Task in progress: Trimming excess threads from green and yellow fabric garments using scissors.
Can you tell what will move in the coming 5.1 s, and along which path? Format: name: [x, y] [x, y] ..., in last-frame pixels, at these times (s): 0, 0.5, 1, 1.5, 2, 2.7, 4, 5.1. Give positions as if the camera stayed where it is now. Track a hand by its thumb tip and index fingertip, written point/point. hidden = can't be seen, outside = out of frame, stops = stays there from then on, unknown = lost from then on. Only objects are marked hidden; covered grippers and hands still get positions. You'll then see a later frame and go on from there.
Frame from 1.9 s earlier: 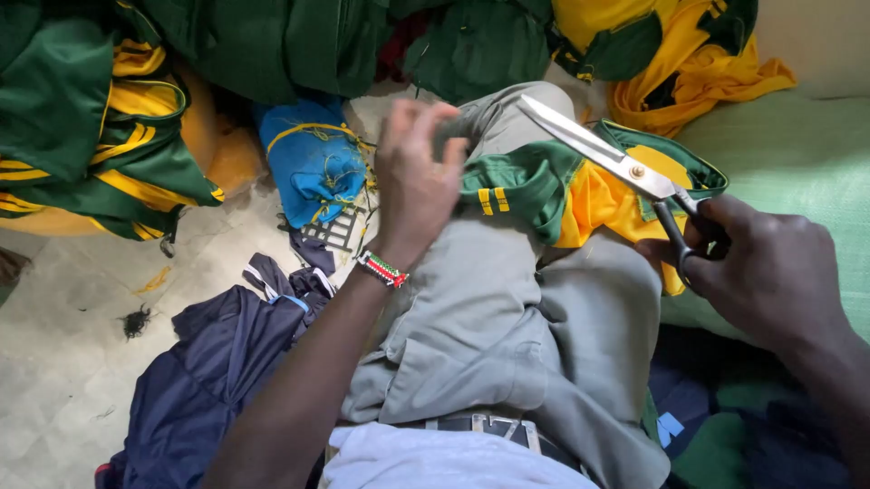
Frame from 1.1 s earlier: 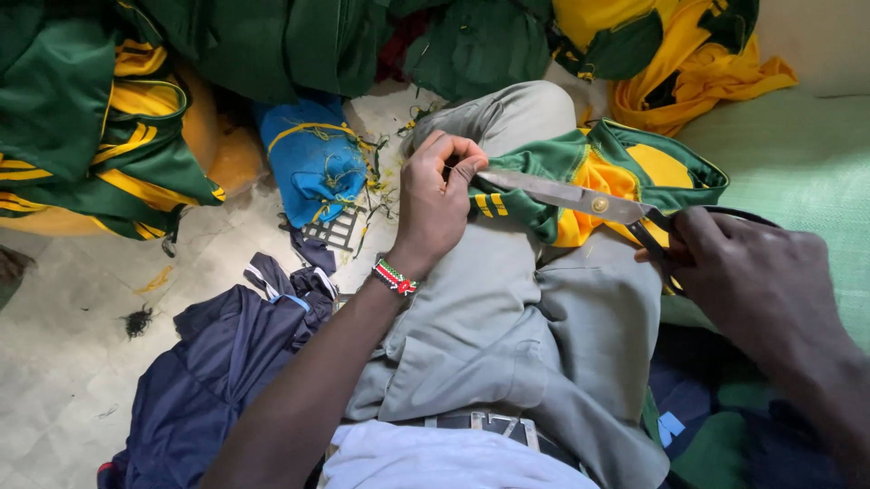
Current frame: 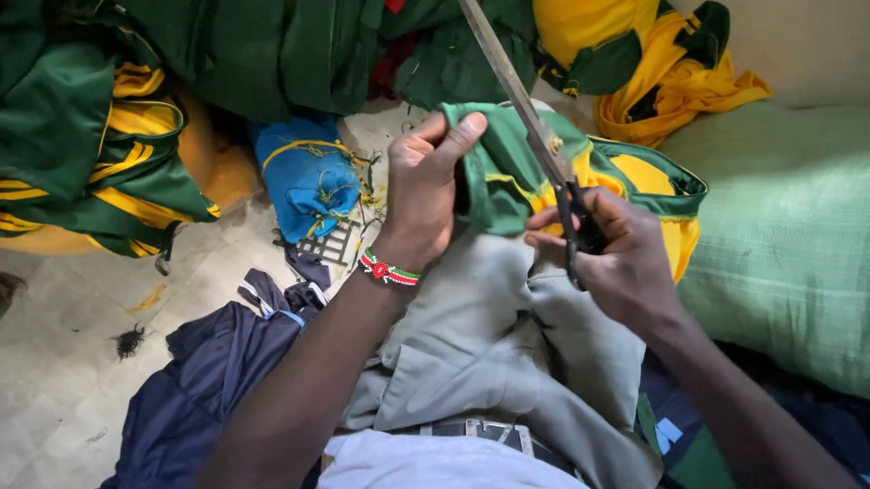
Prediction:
large metal scissors with black handles: [548, 149] [593, 220] [592, 224] [574, 226] stops
left hand: [483, 115]/[483, 114] [504, 197]/[486, 113] [532, 198]/[491, 86] [528, 213]/[510, 122] [508, 212]/[501, 117] [517, 192]/[512, 141] [510, 180]/[496, 181] [533, 202]/[512, 170]
right hand: [521, 241]/[542, 223] [592, 300]/[634, 296] [587, 305]/[627, 290] [564, 327]/[613, 302] [564, 327]/[618, 296] [571, 317]/[623, 304] [574, 320]/[623, 312] [562, 318]/[610, 292]

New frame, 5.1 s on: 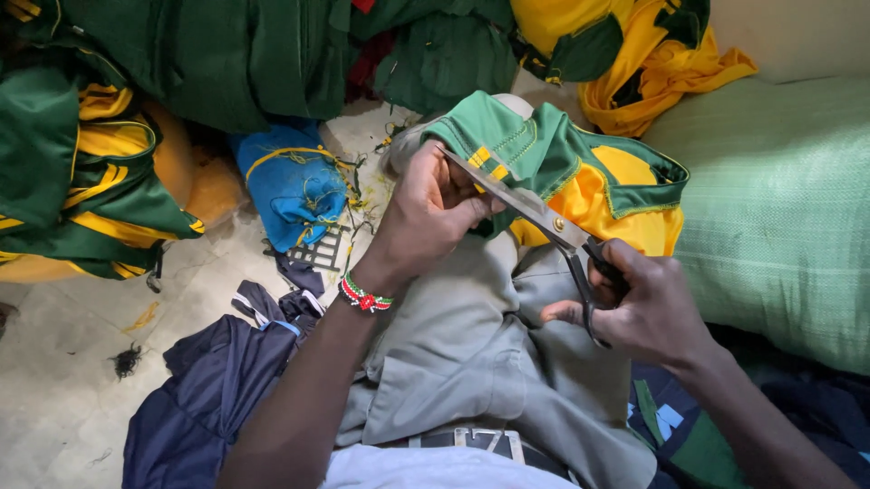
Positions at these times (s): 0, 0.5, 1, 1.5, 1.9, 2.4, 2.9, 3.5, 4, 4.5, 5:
large metal scissors with black handles: [559, 225] [559, 229] [565, 230] [576, 231] [576, 232] [587, 233] [621, 233] [615, 235] [597, 237] [591, 233] [577, 135]
yellow jersey with green sleeves: [571, 177] [569, 177] [571, 176] [573, 176] [575, 175] [582, 172] [602, 174] [604, 177] [601, 180] [599, 181] [612, 169]
left hand: [506, 203]/[482, 172] [500, 200]/[486, 167] [517, 211]/[511, 195] [498, 194]/[497, 160] [508, 213]/[495, 165] [526, 220]/[519, 160] [542, 188]/[544, 159] [546, 193]/[544, 169] [537, 210]/[536, 164] [540, 227]/[526, 180] [536, 210]/[528, 206]
right hand: [550, 316]/[597, 285] [549, 321]/[598, 289] [555, 322]/[604, 290] [568, 320]/[618, 301] [570, 325]/[622, 299] [576, 327]/[627, 305] [600, 319]/[653, 302] [602, 320]/[647, 313] [585, 327]/[632, 314] [583, 315]/[628, 303] [534, 211]/[574, 209]

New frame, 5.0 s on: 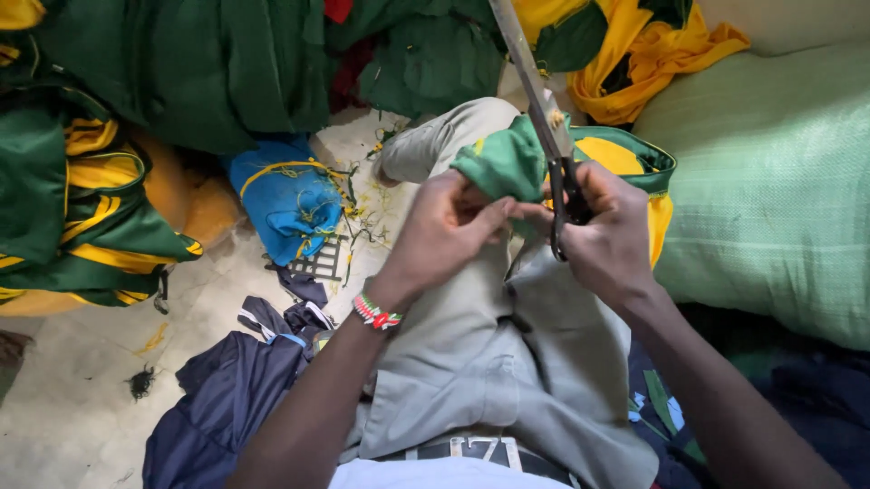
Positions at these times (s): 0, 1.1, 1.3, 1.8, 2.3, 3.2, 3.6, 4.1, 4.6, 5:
large metal scissors with black handles: [549, 125] [512, 118] [506, 120] [539, 168] [496, 346] [522, 362] stops
yellow jersey with green sleeves: [587, 156] [564, 155] [561, 153] [553, 172] [567, 177] [663, 116] [546, 124] [574, 123] [628, 152] [638, 100]
left hand: [515, 203]/[507, 201] [337, 175]/[343, 182] [403, 205]/[392, 172] [402, 224]/[402, 217] [464, 235]/[513, 174] [581, 209]/[580, 148] [520, 56]/[534, 67] [529, 85]/[542, 57] [831, 221]/outside [607, 155]/[629, 137]
right hand: [514, 205]/[554, 199] [503, 210]/[537, 201] [510, 211]/[538, 200] [570, 255]/[578, 234] [591, 376]/[592, 352] [762, 60]/[728, 58] [550, 194]/[564, 119] [639, 102]/[629, 111] [628, 123]/[609, 126] [661, 102]/[642, 105]

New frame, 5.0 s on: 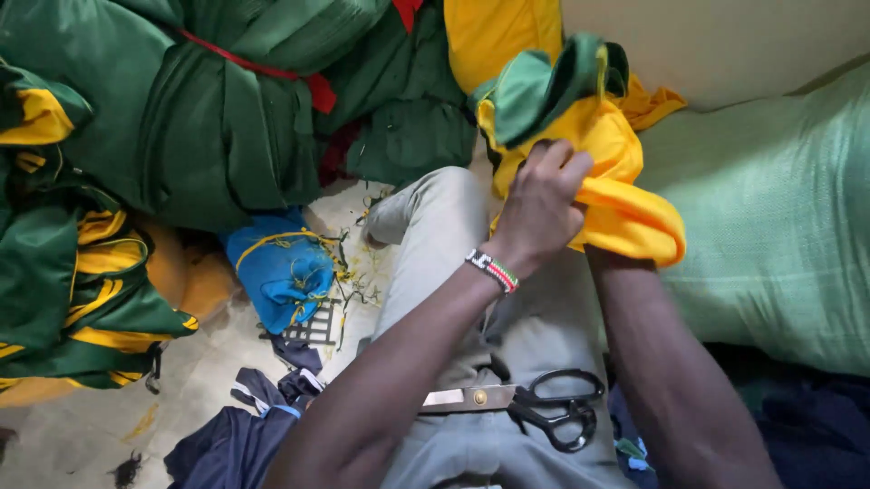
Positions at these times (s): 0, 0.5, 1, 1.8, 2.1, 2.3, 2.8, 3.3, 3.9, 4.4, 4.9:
yellow jersey with green sleeves: [587, 147] [614, 188] [634, 164] [581, 233] [548, 189] [567, 205] [514, 218] [551, 195] [357, 71] [174, 134] hidden
left hand: [566, 196]/[582, 180] [550, 228]/[565, 165] [591, 234]/[583, 245] [484, 194]/[490, 202] [406, 148]/[409, 149] [337, 140]/[344, 125] [408, 227]/[396, 181] [514, 196]/[492, 116] [355, 161]/[346, 161] outside unknown
right hand: [605, 148]/[590, 151] [626, 211]/[613, 210] [670, 219]/[651, 220] [657, 68]/[637, 72] [537, 243]/[524, 234] [802, 237]/[755, 234] [625, 255]/[632, 206] [613, 116]/[587, 141] [582, 135]/[585, 108] [525, 226]/[528, 219] [394, 254]/[398, 250]

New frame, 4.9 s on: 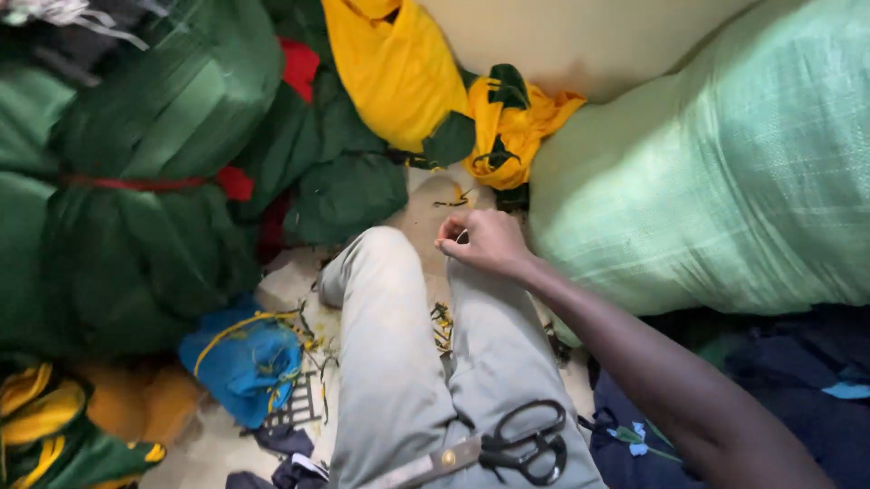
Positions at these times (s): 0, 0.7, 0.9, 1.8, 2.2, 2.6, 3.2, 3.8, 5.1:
large metal scissors with black handles: [450, 459] [450, 459] [450, 459] [450, 459] [450, 459] [519, 378] [666, 267] [793, 145] [665, 246]
yellow jersey with green sleeves: [519, 115] [602, 124] [597, 129] [698, 186] [589, 191] [556, 201] [544, 262] [578, 228] [533, 224]
right hand: [443, 247]/[447, 244] [569, 137]/[585, 124] [588, 141]/[587, 131] outside [590, 345]/[597, 339] [601, 428]/[590, 388] [607, 359]/[632, 328] [704, 194]/[733, 197] [607, 326]/[639, 312]

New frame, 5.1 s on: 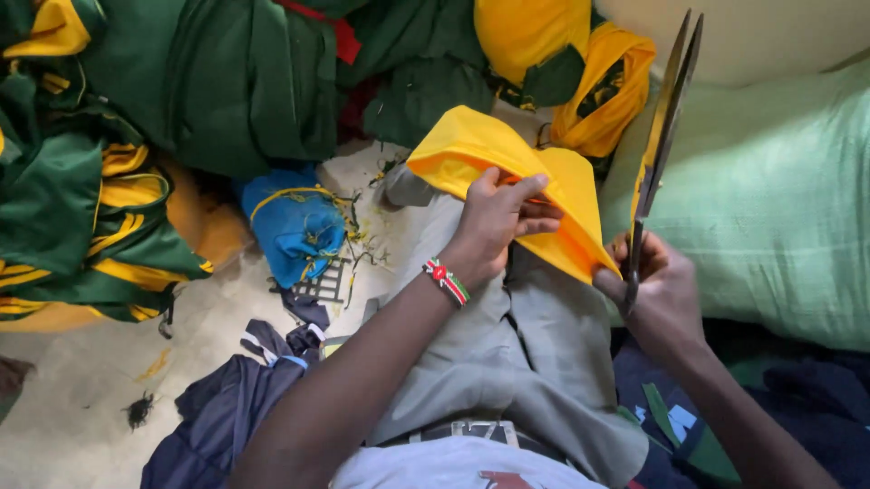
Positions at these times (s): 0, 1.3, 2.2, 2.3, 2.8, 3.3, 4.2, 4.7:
large metal scissors with black handles: [644, 190] [632, 255] [621, 242] [619, 241] [621, 248] [611, 248] [607, 240] [631, 179]
yellow jersey with green sleeves: [517, 170] [543, 168] [542, 164] [542, 163] [543, 161] [542, 163] [532, 166] [531, 171]
left hand: [545, 179]/[532, 178] [565, 205]/[557, 172] [556, 209]/[558, 167] [560, 211]/[559, 168] [567, 213]/[559, 170] [568, 224]/[561, 178] [567, 231]/[556, 168] [586, 247]/[580, 195]
right hand: [590, 276]/[619, 260] [630, 322]/[662, 314] [614, 306]/[649, 294] [612, 307]/[645, 294] [616, 316]/[652, 309] [601, 318]/[636, 308] [598, 306]/[631, 299] [603, 251]/[632, 252]

